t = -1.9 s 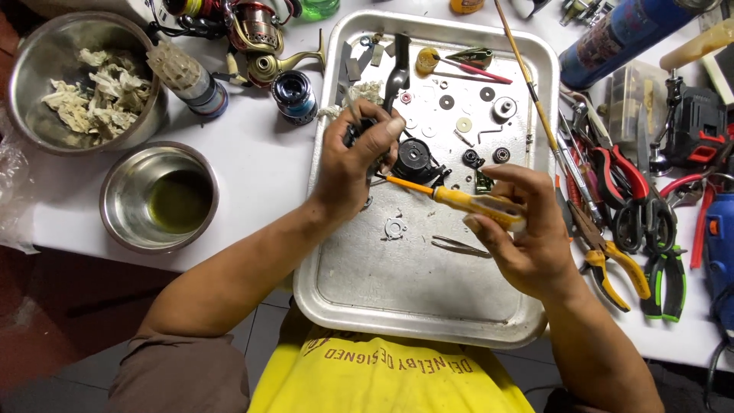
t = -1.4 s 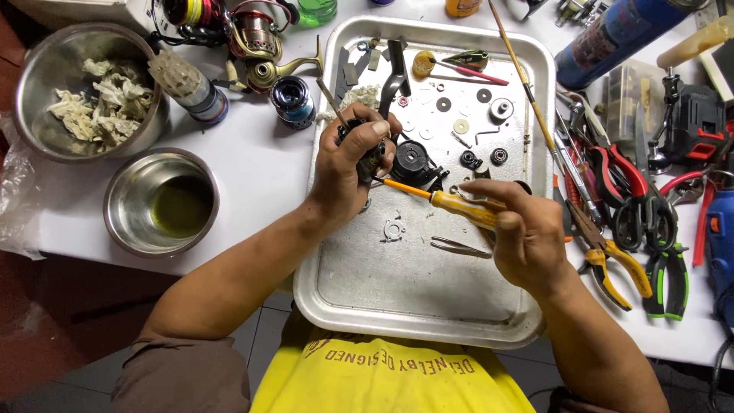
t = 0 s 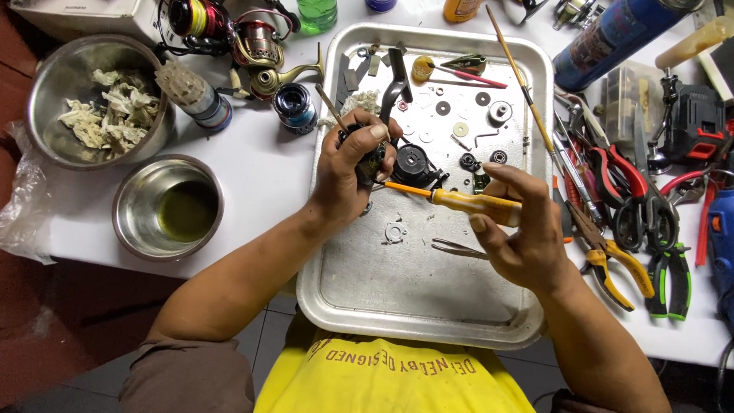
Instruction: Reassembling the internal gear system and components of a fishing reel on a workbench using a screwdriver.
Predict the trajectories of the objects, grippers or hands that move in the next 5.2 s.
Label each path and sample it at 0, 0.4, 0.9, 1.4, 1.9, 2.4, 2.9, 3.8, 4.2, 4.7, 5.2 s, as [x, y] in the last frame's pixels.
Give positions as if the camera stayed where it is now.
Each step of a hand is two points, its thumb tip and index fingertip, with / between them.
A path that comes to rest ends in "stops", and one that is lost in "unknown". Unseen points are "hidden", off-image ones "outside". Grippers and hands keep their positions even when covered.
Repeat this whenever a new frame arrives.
yellow-handled screwdriver: [452, 200] [455, 197] [507, 170] [521, 142] [517, 148] [515, 152] [509, 166] [483, 193] stops
black fishing reel body with shaft and foot: [367, 155] [370, 154] [368, 139] [379, 131] [386, 137] [390, 144] [390, 162] [393, 170] stops
left hand: [379, 127]/[379, 129] [378, 122]/[381, 132] [315, 100]/[386, 116] [320, 103]/[394, 104] [333, 113]/[406, 109] [348, 126]/[409, 115] [380, 142]/[416, 126] [387, 156]/[422, 165] [400, 154]/[420, 165] [396, 147]/[417, 163] [393, 142]/[421, 164]
right hand: [478, 213]/[490, 165] [476, 204]/[496, 161] [545, 180]/[537, 170] [563, 149]/[548, 149] [563, 154]/[544, 155] [560, 159]/[542, 160] [553, 169]/[537, 167] [508, 212]/[520, 190] [510, 210]/[508, 183] [524, 203]/[531, 166] [529, 215]/[538, 168]

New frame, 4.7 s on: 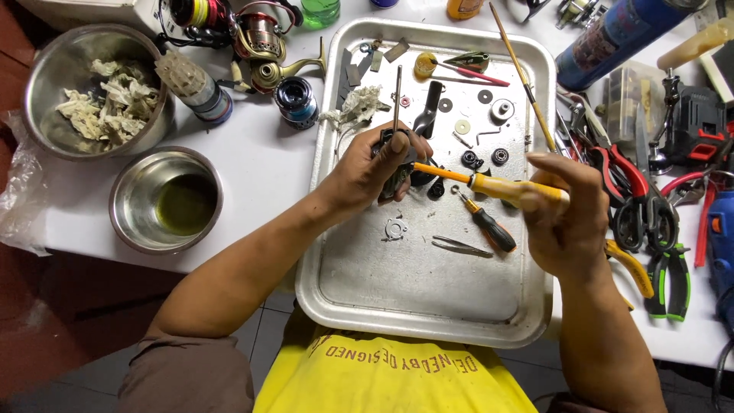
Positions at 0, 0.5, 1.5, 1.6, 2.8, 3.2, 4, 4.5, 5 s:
yellow-handled screwdriver: [486, 185] [489, 186] [491, 179] [494, 179] [503, 170] [499, 170] [493, 174] [492, 180] [493, 186]
black fishing reel body with shaft and foot: [396, 161] [398, 160] [398, 158] [397, 158] [396, 158] [395, 160] [391, 160] [393, 168] [389, 175]
left hand: [402, 139]/[421, 158] [399, 135]/[425, 159] [397, 132]/[424, 154] [397, 134]/[423, 154] [420, 181]/[421, 150] stops
right hand: [530, 199]/[537, 162] [535, 211]/[545, 164] [548, 186]/[530, 161] [532, 197]/[548, 154] [541, 189]/[551, 168] [534, 189]/[545, 168] [531, 213]/[542, 168] [558, 194]/[536, 161] [550, 197]/[533, 175]

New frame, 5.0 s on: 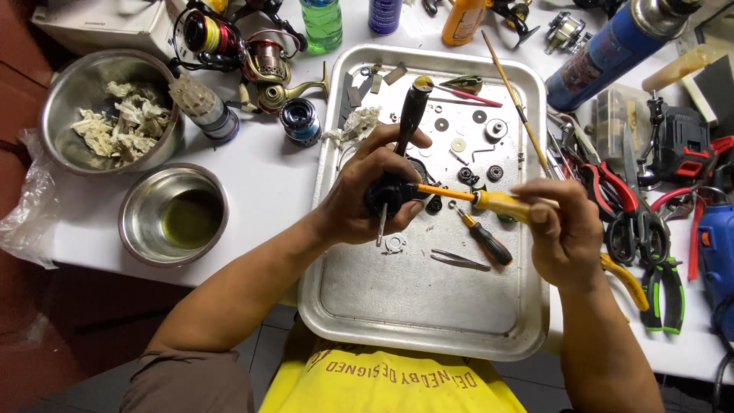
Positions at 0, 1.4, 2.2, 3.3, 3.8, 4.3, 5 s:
yellow-handled screwdriver: [486, 201] [486, 206] [478, 201] [482, 199] [487, 199] [494, 191] [487, 183]
black fishing reel body with shaft and foot: [388, 190] [384, 192] [381, 193] [386, 191] [387, 191] [383, 176] [378, 176]
left hand: [418, 201]/[415, 177] [412, 202]/[405, 178] [413, 203]/[406, 178] [418, 202]/[411, 177] [419, 201]/[416, 164] [411, 195]/[409, 151] [401, 194]/[413, 151]
right hand: [539, 211]/[523, 191] [532, 226]/[540, 184] [552, 209]/[523, 168] [530, 213]/[544, 160] [554, 218]/[546, 160] [520, 211]/[540, 195] [514, 202]/[526, 182]

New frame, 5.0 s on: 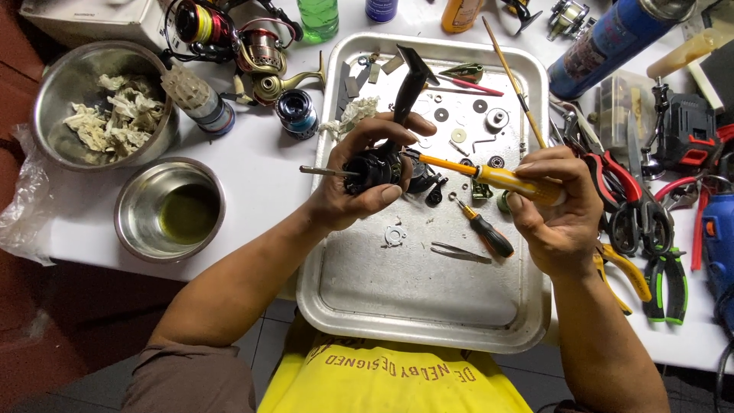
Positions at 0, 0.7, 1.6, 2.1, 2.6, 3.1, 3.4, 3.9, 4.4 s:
yellow-handled screwdriver: [486, 174] [481, 179] [486, 181] [486, 181] [487, 181] [485, 178] [486, 176] [468, 204] [462, 208]
left hand: [398, 187]/[410, 142] [406, 191]/[414, 146] [405, 191]/[416, 144] [406, 193]/[417, 147] [406, 192]/[417, 144] [401, 187]/[413, 137] [392, 174]/[408, 129] [377, 147]/[404, 121] [385, 150]/[407, 127]
right hand: [514, 194]/[527, 173] [528, 214]/[536, 166] [529, 197]/[556, 159] [578, 199]/[555, 144] [520, 200]/[569, 141] [518, 206]/[541, 170] [518, 205]/[527, 187] [506, 219]/[501, 200] [488, 226]/[489, 206]

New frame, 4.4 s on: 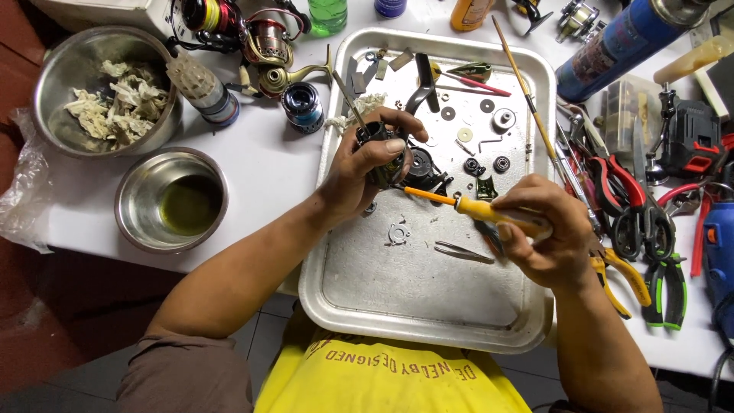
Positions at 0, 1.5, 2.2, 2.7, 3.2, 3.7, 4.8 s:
yellow-handled screwdriver: [470, 206] [471, 202] [471, 199] [486, 197] [410, 253] [406, 265] [406, 265]
black fishing reel body with shaft and foot: [383, 151] [384, 152] [385, 151] [380, 143] [374, 140] [413, 168] [424, 182]
left hand: [395, 146]/[417, 123] [403, 143]/[408, 134] [404, 144]/[409, 136] [385, 125]/[400, 127] [331, 100]/[395, 112] [396, 140]/[441, 136] [419, 173]/[439, 112]
right hand: [495, 225]/[497, 206] [495, 216]/[517, 173] [497, 212]/[516, 174] [524, 208]/[530, 187] [434, 265]/[427, 248] [442, 242]/[447, 209] [430, 212]/[433, 150]

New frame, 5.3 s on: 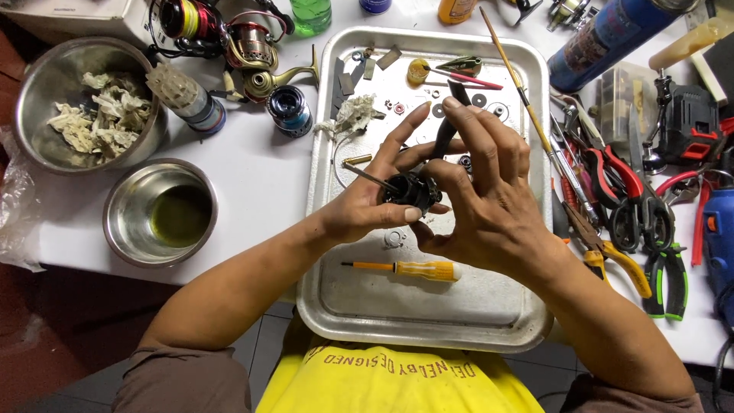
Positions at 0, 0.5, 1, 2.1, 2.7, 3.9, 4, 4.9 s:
black fishing reel body with shaft and foot: [411, 190] [410, 190] [407, 193] [390, 166] [385, 161] [381, 161] [381, 161] [325, 118]
black reel side cover: [425, 194] [425, 193] [424, 196] [470, 167] [455, 157] [446, 171] [447, 172] [379, 206]
left hand: [419, 212]/[426, 109] [423, 214]/[428, 109] [416, 215]/[432, 111] [389, 155]/[406, 96] [387, 156]/[397, 94] [383, 153]/[395, 92] [387, 153]/[395, 94] [307, 104]/[319, 35]
right hand: [418, 212]/[431, 165] [415, 212]/[432, 173] [409, 218]/[432, 178] [477, 201]/[465, 133] [460, 189]/[456, 131] [454, 202]/[445, 136] [453, 204]/[444, 139] [381, 240]/[361, 179]

